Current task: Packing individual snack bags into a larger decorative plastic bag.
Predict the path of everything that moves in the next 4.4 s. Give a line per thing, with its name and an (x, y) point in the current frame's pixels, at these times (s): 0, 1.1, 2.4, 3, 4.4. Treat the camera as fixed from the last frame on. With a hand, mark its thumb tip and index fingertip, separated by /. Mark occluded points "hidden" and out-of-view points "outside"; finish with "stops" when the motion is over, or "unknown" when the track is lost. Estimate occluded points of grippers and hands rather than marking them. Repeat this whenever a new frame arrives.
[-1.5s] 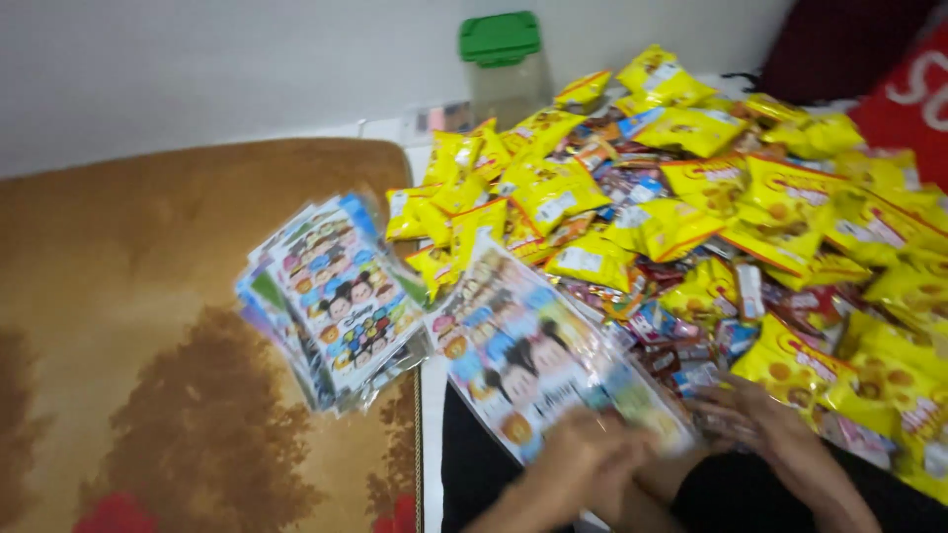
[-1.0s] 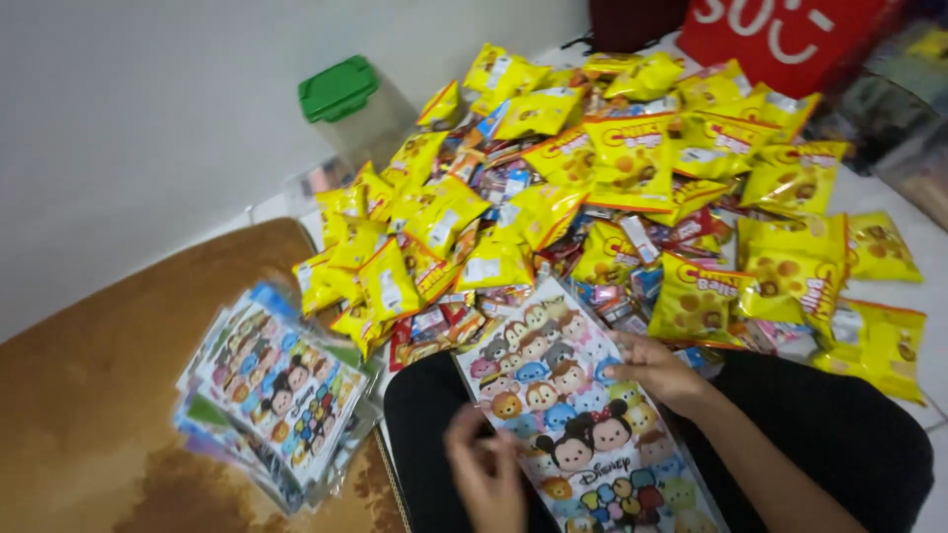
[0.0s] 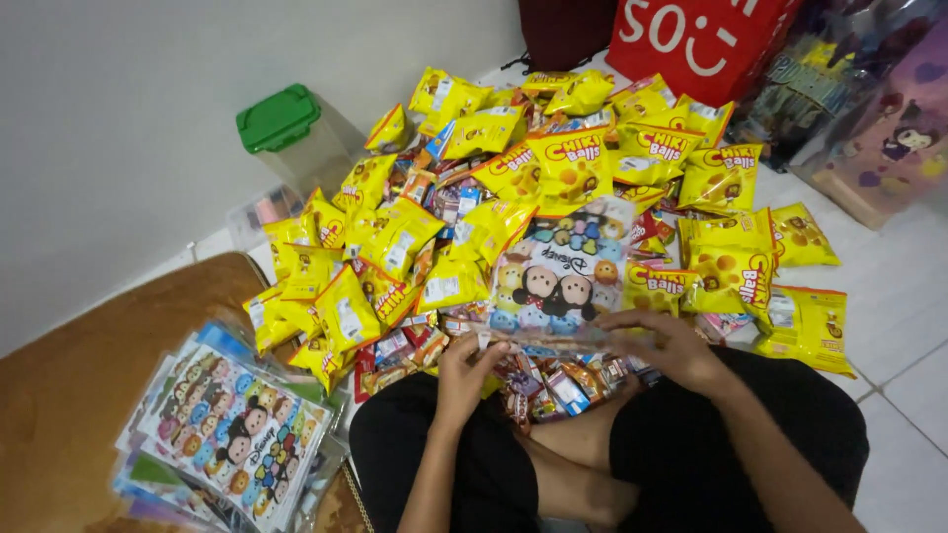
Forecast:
Disney Tsum Tsum plastic bag: (560, 278) (556, 298) (568, 280) (569, 279) (576, 305)
small blue and white snack packet: hidden (571, 394) (571, 394) (574, 396) (536, 344)
left hand: (509, 349)/(506, 346) (510, 367)/(520, 360) (572, 421)/(575, 421) (567, 401)/(570, 389) (528, 359)/(527, 335)
right hand: (609, 356)/(602, 316) (582, 375)/(610, 365) (591, 349)/(585, 316) (594, 348)/(590, 314) (583, 373)/(561, 327)

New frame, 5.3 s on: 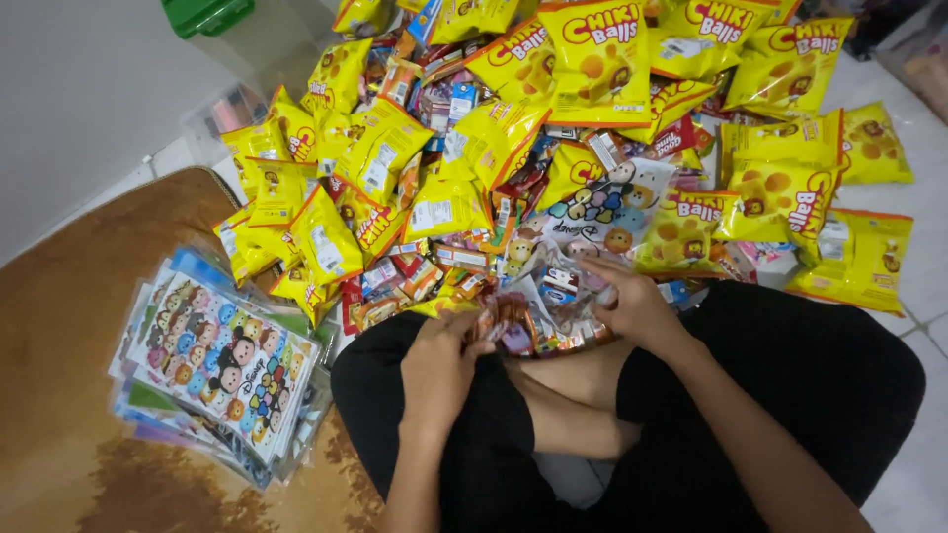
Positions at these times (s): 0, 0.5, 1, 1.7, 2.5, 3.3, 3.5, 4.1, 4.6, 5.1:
small brown snack packet: (504, 315) (568, 290) (580, 288) (571, 294) (571, 299) hidden hidden hidden hidden hidden
red snack packet: hidden hidden hidden (491, 298) (500, 294) (576, 279) (575, 280) (573, 281) (580, 278) (583, 278)
left hand: (496, 348)/(479, 316) (550, 289)/(563, 279) (574, 298)/(562, 285) (473, 292)/(474, 282) (491, 309)/(487, 291) (506, 282)/(514, 269) (512, 344)/(514, 345) (538, 338)/(542, 329) (490, 325)/(495, 326) (489, 336)/(487, 330)

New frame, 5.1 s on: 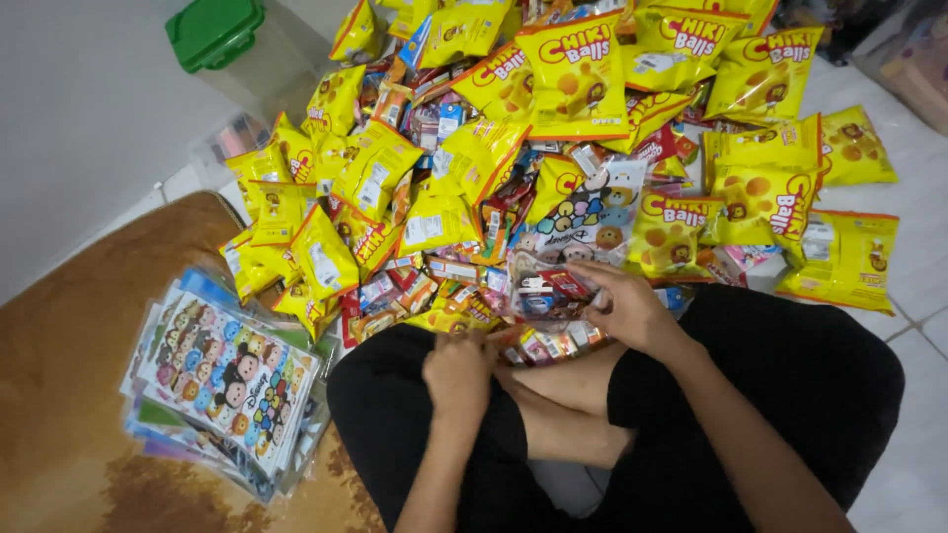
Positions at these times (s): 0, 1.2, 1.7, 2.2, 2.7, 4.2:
Disney Tsum Tsum plastic bag: (581, 241) (567, 244) (563, 242) (574, 242) (573, 235) (554, 245)
red snack packet: (564, 284) (556, 289) (551, 287) (557, 288) hidden (545, 285)
small yellow-green candy packet: (489, 343) (565, 297) (561, 296) (566, 297) (569, 304) (559, 305)
yellow Chiki Balls snack bag: (324, 255) (324, 255) (324, 255) (324, 255) (324, 255) (291, 298)
left hand: (479, 344)/(478, 338) (453, 287)/(459, 273) (501, 312)/(504, 304) (511, 297)/(498, 290) (562, 291)/(572, 293) (369, 265)/(385, 226)

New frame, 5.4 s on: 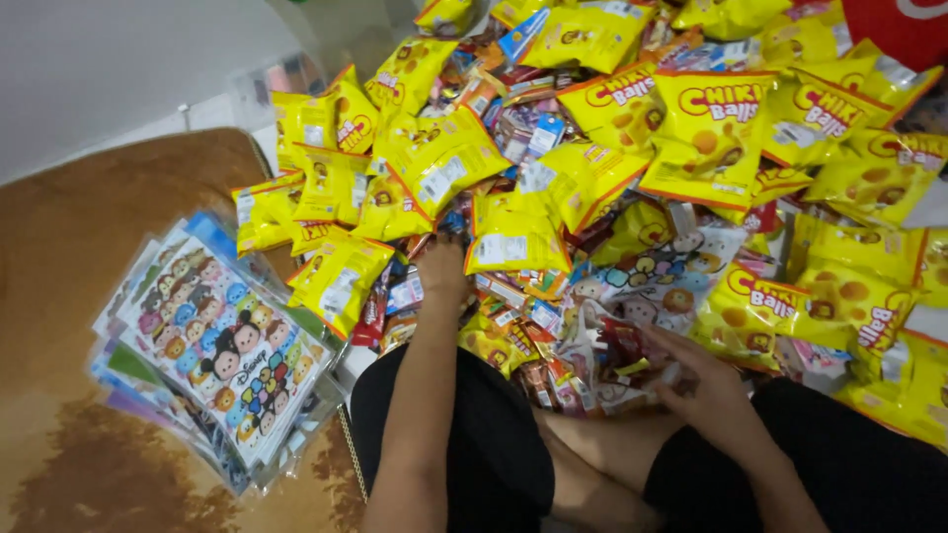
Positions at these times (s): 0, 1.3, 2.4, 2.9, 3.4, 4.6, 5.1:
Disney Tsum Tsum plastic bag: (649, 293) (666, 301) (658, 301) (656, 301) (646, 307) (645, 374) (647, 399)
red snack packet: (624, 341) (643, 351) (634, 346) (631, 349) (648, 351) (693, 401) (703, 431)
small yellow-green candy packet: (634, 366) (650, 375) (639, 372) (633, 368) (651, 355) hidden hidden
left hand: (448, 258)/(455, 245) (618, 349)/(619, 341) (493, 336)/(467, 310) (583, 352)/(577, 344) (566, 355)/(561, 357) (558, 396)/(549, 401) (545, 436)/(537, 440)
right hand: (660, 387)/(645, 328) (670, 398)/(657, 335) (665, 393)/(654, 330) (679, 382)/(654, 348) (705, 368)/(682, 343) (786, 390)/(747, 360) (823, 403)/(776, 366)

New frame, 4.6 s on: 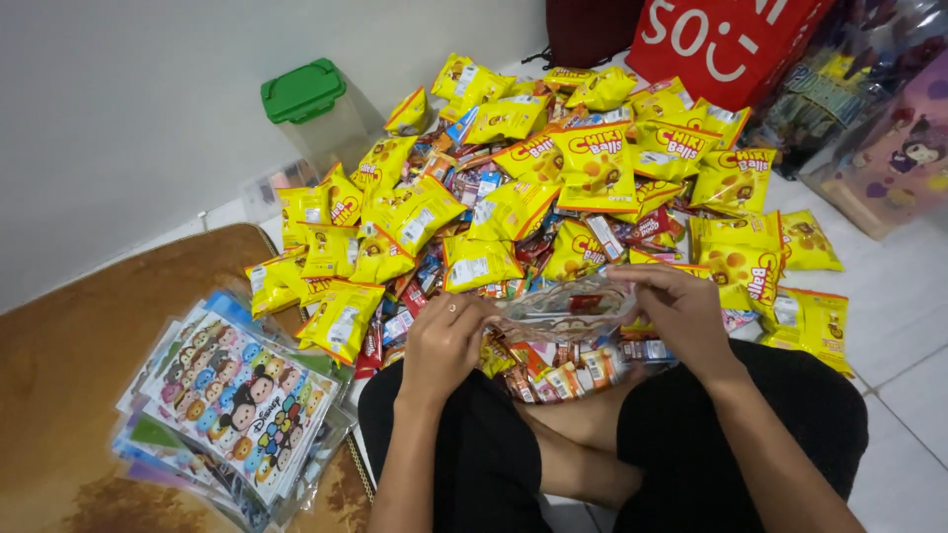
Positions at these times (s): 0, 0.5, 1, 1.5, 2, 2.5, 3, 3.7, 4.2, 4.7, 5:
Disney Tsum Tsum plastic bag: (563, 308) (554, 307) (556, 340) (568, 326) (544, 281) (530, 255) (514, 249) (530, 251) (551, 250) (578, 259) (593, 253)
left hand: (496, 311)/(491, 317) (481, 313)/(476, 317) (466, 331)/(465, 336) (463, 359)/(457, 338) (553, 355)/(537, 340) (557, 336)/(535, 314) (533, 331)/(520, 318) (548, 345)/(528, 323) (564, 352)/(543, 319) (545, 341)/(536, 314) (528, 335)/(535, 313)
right hand: (645, 292)/(615, 276) (643, 274)/(608, 254) (668, 272)/(626, 253) (667, 320)/(644, 274) (572, 357)/(579, 328) (572, 323)/(593, 291) (597, 318)/(599, 306) (597, 322)/(583, 310) (576, 332)/(579, 306) (579, 321)/(587, 304) (587, 316)/(598, 299)

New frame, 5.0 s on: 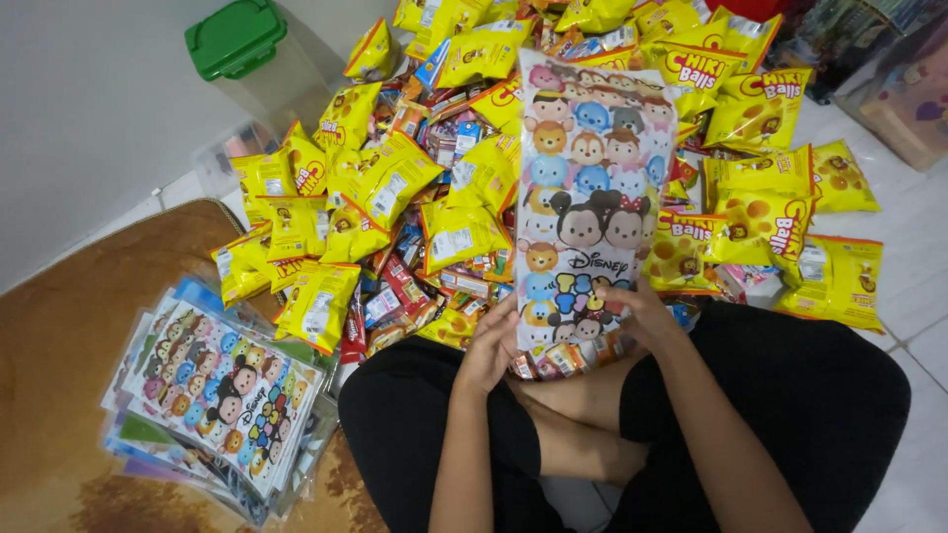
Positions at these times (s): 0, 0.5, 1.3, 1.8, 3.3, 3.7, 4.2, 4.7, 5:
Disney Tsum Tsum plastic bag: (590, 215) (597, 211) (585, 220) (581, 225) (570, 213) (552, 223) (538, 223) (531, 259) (537, 273)
left hand: (518, 313)/(526, 285) (516, 322)/(531, 286) (506, 298)/(521, 284) (513, 304)/(524, 290) (534, 301)/(523, 285) (515, 293)/(515, 280) (511, 293)/(508, 278) (516, 297)/(502, 287) (514, 298)/(507, 293)
right hand: (583, 292)/(597, 268) (584, 296)/(592, 261) (582, 295)/(592, 253) (582, 298)/(593, 252) (581, 270)/(590, 273) (591, 246)/(605, 257) (591, 274)/(596, 270) (593, 288)/(603, 270) (594, 286)/(598, 277)

